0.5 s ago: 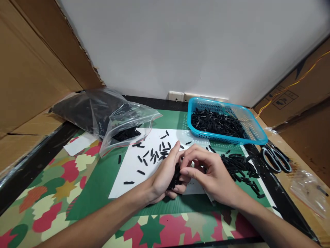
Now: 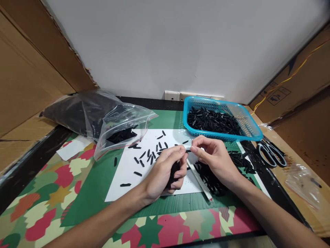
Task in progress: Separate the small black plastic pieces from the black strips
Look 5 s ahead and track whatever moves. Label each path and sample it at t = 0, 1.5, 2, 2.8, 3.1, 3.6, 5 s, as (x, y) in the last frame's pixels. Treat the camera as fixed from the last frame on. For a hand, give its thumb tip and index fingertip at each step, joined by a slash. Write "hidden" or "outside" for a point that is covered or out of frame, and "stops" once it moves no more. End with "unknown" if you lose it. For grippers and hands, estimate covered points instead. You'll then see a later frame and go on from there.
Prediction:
bunch of small black strips: (174, 173) (173, 171) (173, 173) (174, 165) (174, 164) (176, 177) (173, 174)
short black plastic strip: (188, 151) (186, 151) (185, 152) (187, 159) (188, 158) (188, 157) (190, 154)
left hand: (186, 147)/(184, 162) (183, 146)/(182, 160) (186, 146)/(179, 162) (195, 157)/(181, 170) (194, 156)/(181, 169) (193, 153)/(180, 167) (188, 151)/(179, 166)
right hand: (189, 148)/(192, 152) (189, 152)/(190, 152) (189, 156)/(185, 158) (189, 162)/(190, 171) (190, 161)/(192, 171) (191, 160)/(190, 170) (196, 156)/(192, 155)

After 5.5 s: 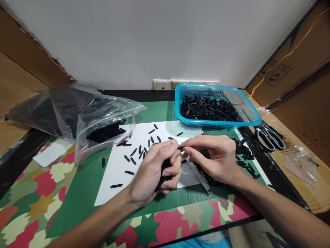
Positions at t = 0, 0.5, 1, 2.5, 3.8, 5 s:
left hand: (179, 141)/(173, 161) (183, 143)/(171, 162) (180, 140)/(171, 159) (164, 134)/(179, 150) (175, 137)/(174, 152) (174, 139)/(174, 155)
right hand: (187, 150)/(181, 150) (189, 151)/(180, 153) (192, 145)/(188, 152) (168, 172)/(165, 175) (186, 142)/(184, 142) (185, 144)/(182, 144)

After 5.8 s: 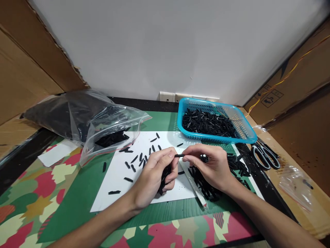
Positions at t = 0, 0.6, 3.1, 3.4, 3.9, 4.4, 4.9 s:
left hand: (177, 150)/(173, 168) (176, 150)/(175, 167) (175, 149)/(169, 165) (177, 149)/(170, 168) (168, 145)/(171, 160) (167, 147)/(174, 147) (173, 145)/(174, 157)
right hand: (184, 157)/(183, 158) (184, 159)/(184, 157) (186, 178)/(180, 170) (177, 162)/(174, 160) (221, 120)/(219, 120) (167, 170)/(163, 168) (183, 155)/(179, 156)

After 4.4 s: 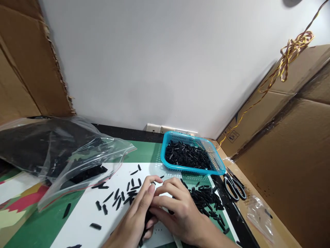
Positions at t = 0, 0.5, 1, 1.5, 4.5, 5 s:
bunch of small black strips: (147, 221) (145, 214) (146, 217) (146, 217) hidden (148, 209)
short black plastic strip: hidden (161, 189) (163, 189) (164, 189) hidden (163, 182)
left hand: (154, 183)/(159, 183) (159, 180)/(158, 193) (162, 184)/(157, 201) (162, 185)/(157, 201) unknown
right hand: (151, 209)/(147, 207) (168, 191)/(164, 192) (170, 189)/(168, 193) (172, 189)/(169, 191) unknown

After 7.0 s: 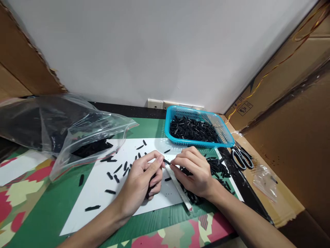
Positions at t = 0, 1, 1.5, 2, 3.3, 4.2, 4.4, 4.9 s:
left hand: (165, 154)/(163, 168) (166, 165)/(166, 169) (151, 171)/(161, 169) (155, 153)/(160, 154) (158, 172)/(167, 168) (163, 163)/(165, 173) (164, 159)/(162, 173) (164, 159)/(162, 172)
right hand: (173, 165)/(171, 168) (171, 167)/(177, 171) (167, 167)/(172, 171) (172, 162)/(171, 161) (174, 168)/(168, 165) (171, 172)/(171, 169) (173, 170)/(171, 168) (173, 168)/(170, 169)

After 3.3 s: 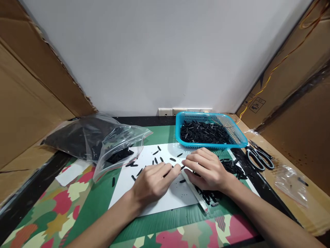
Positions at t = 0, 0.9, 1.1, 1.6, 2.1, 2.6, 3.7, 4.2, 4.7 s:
bunch of small black strips: hidden (164, 180) (168, 185) (167, 187) (168, 188) (168, 189) (168, 191) (167, 190) (164, 183)
left hand: (173, 173)/(181, 168) (177, 164)/(179, 173) (177, 161)/(177, 173) (177, 161)/(177, 172) (177, 161)/(177, 173) (177, 162)/(177, 174) (176, 163)/(177, 174) (177, 163)/(176, 176) (162, 152)/(173, 159)
right hand: (186, 168)/(181, 166) (184, 172)/(184, 170) (186, 170)/(184, 168) (185, 169)/(184, 169) (186, 170)/(184, 169) (186, 171)/(184, 169) (185, 170)/(184, 170) (186, 168)/(185, 170) (213, 132)/(214, 138)

